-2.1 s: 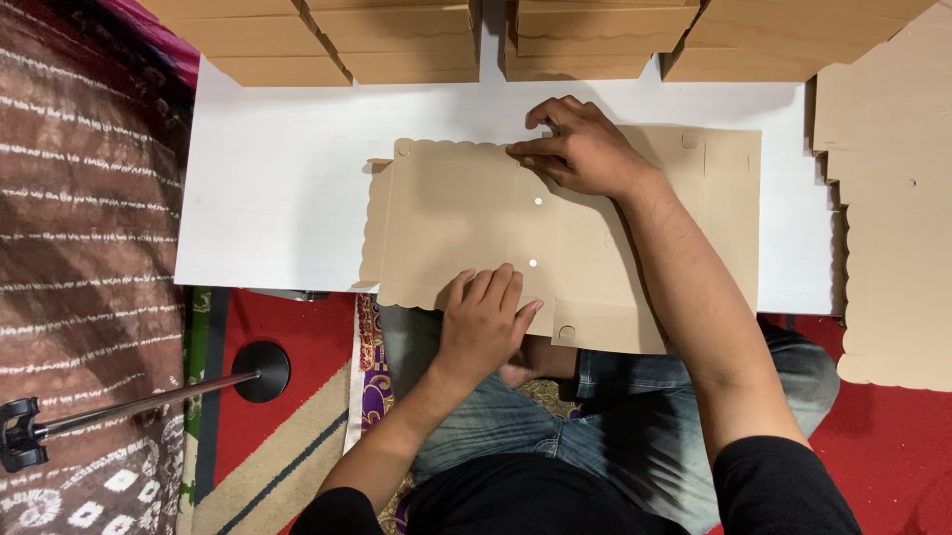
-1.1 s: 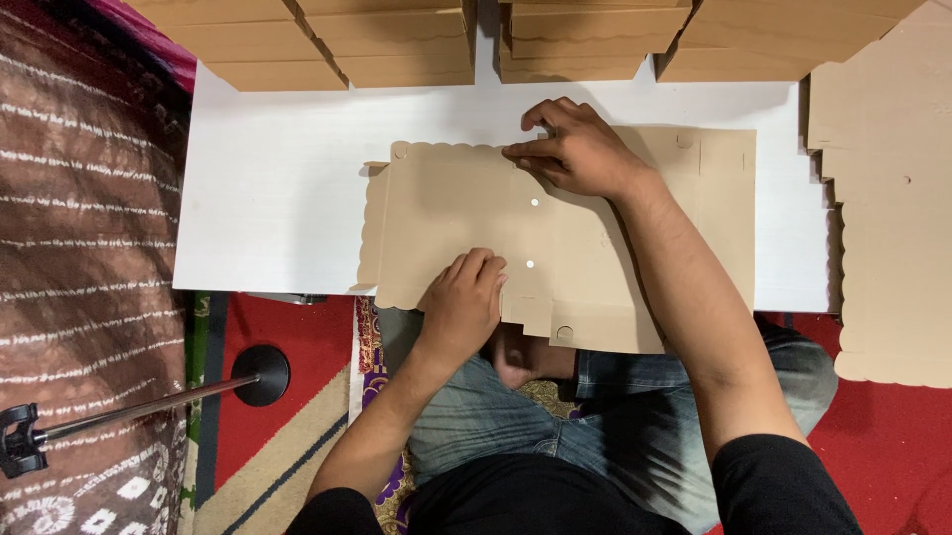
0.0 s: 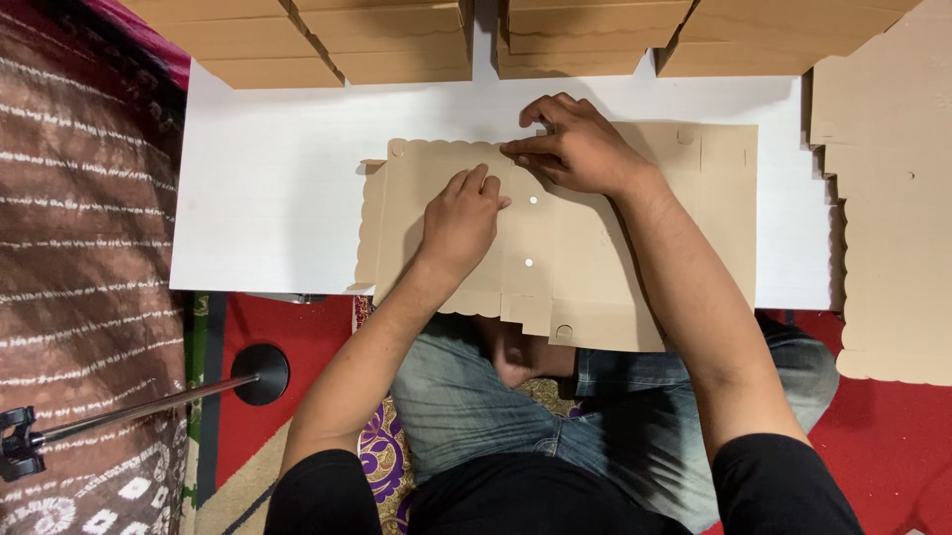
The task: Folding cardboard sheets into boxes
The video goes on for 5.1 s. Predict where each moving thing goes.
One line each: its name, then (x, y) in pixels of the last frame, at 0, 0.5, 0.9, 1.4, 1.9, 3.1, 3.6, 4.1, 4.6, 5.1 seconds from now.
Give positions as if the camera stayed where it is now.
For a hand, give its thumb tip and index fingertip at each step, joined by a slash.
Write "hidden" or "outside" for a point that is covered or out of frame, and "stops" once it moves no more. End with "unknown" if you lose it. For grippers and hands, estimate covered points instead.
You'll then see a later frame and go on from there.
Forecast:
left hand: (503, 199)/(485, 190) (507, 181)/(485, 178) (506, 204)/(485, 183) (504, 233)/(488, 200) (501, 258)/(489, 208) (504, 283)/(494, 207) (508, 247)/(493, 212) (507, 209)/(497, 196) (485, 195)/(501, 177) (490, 207)/(502, 187)

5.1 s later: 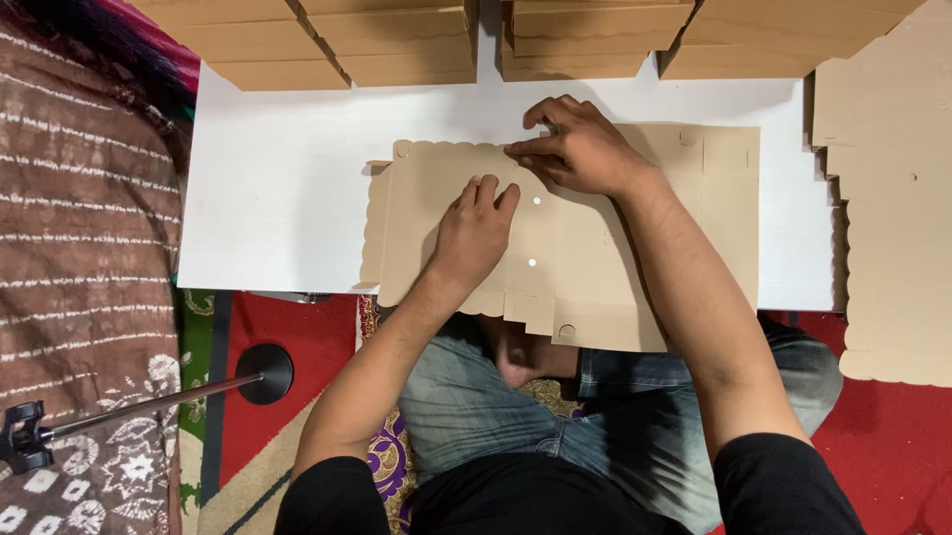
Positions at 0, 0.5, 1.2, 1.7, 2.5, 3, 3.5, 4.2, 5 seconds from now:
left hand: (493, 208)/(505, 188) (516, 233)/(507, 212) (509, 292)/(504, 276) (515, 311)/(502, 290) (534, 224)/(514, 187) (528, 204)/(524, 180) (531, 202)/(525, 208) (528, 281)/(515, 275) (533, 275)/(516, 254)

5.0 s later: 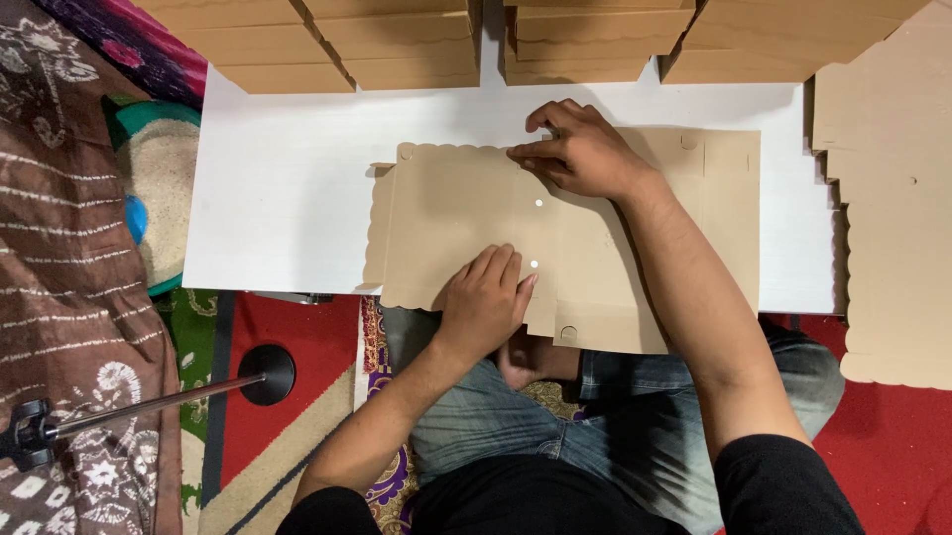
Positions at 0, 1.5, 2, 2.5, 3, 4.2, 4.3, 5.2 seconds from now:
left hand: (534, 277)/(517, 256) (539, 223)/(516, 206) (534, 257)/(512, 239) (530, 288)/(512, 269) (528, 304)/(509, 284) (540, 217)/(517, 197) (539, 209)/(516, 191) (519, 237)/(513, 225)

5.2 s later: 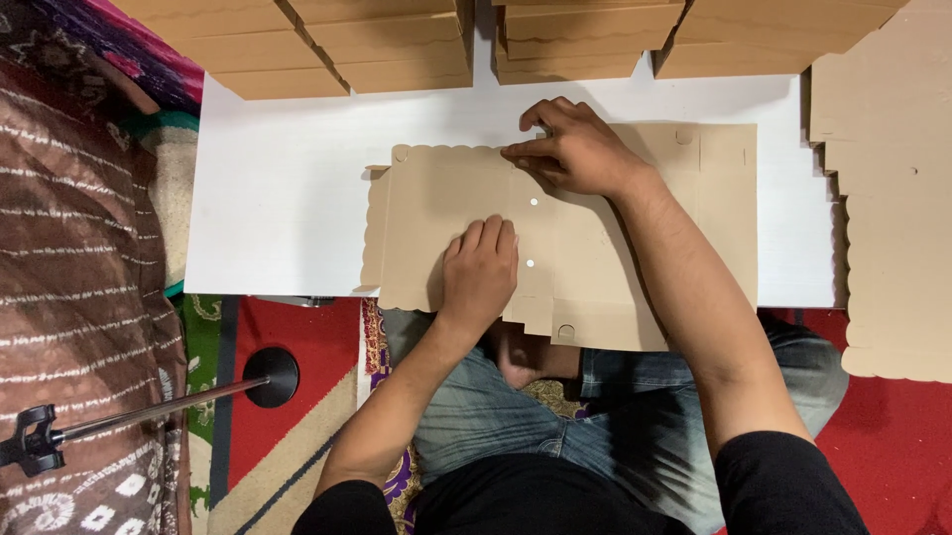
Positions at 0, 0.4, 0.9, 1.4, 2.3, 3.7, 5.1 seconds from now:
left hand: (514, 237)/(509, 225) (502, 276)/(505, 265) (504, 263)/(504, 262) (505, 200)/(498, 201) (503, 233)/(496, 208) (502, 291)/(496, 234) (502, 263)/(495, 237)

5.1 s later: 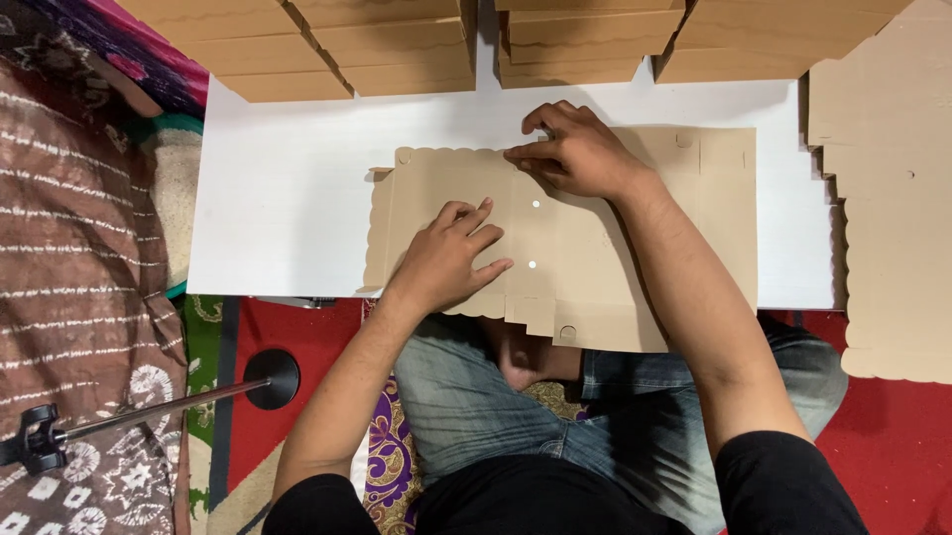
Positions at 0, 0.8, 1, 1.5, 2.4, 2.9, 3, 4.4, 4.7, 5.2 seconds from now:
left hand: (503, 264)/(496, 237) (508, 246)/(495, 230) (506, 246)/(495, 233) (500, 267)/(497, 235) (506, 248)/(496, 230) (506, 210)/(490, 211) (508, 211)/(490, 212) (506, 279)/(496, 227) (513, 266)/(498, 222) (522, 198)/(495, 201)

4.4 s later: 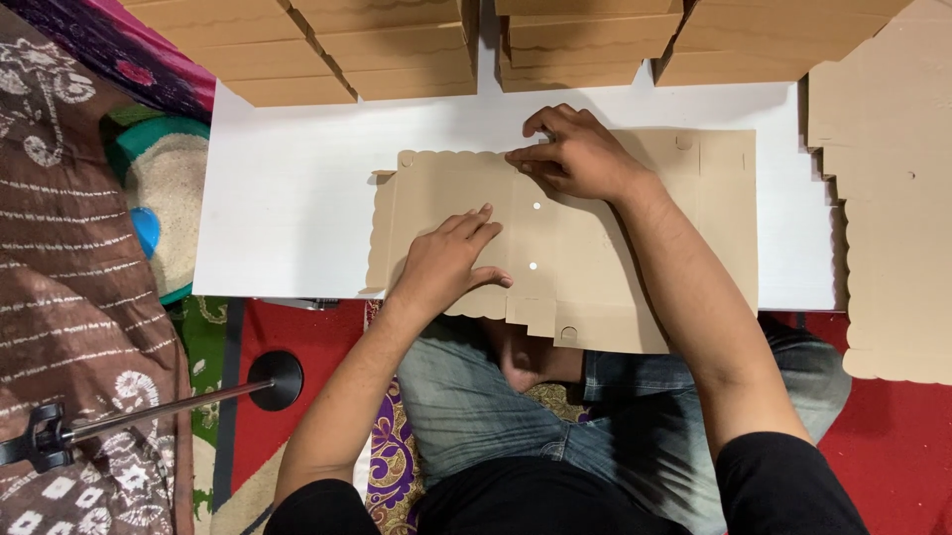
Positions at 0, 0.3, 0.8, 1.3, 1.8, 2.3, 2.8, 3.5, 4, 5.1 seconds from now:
left hand: (507, 279)/(497, 228) (514, 267)/(499, 223) (523, 199)/(496, 202) (526, 176)/(491, 164) (515, 178)/(488, 173) (524, 169)/(503, 162) (519, 176)/(504, 163) (531, 174)/(510, 163) stops
right hand: (527, 169)/(519, 160) (525, 169)/(517, 161) (527, 170)/(518, 159) (533, 177)/(522, 153) (536, 182)/(518, 148) (548, 175)/(526, 131) (566, 173)/(538, 139) (555, 172)/(538, 142) (554, 173)/(539, 141) (547, 178)/(536, 141)

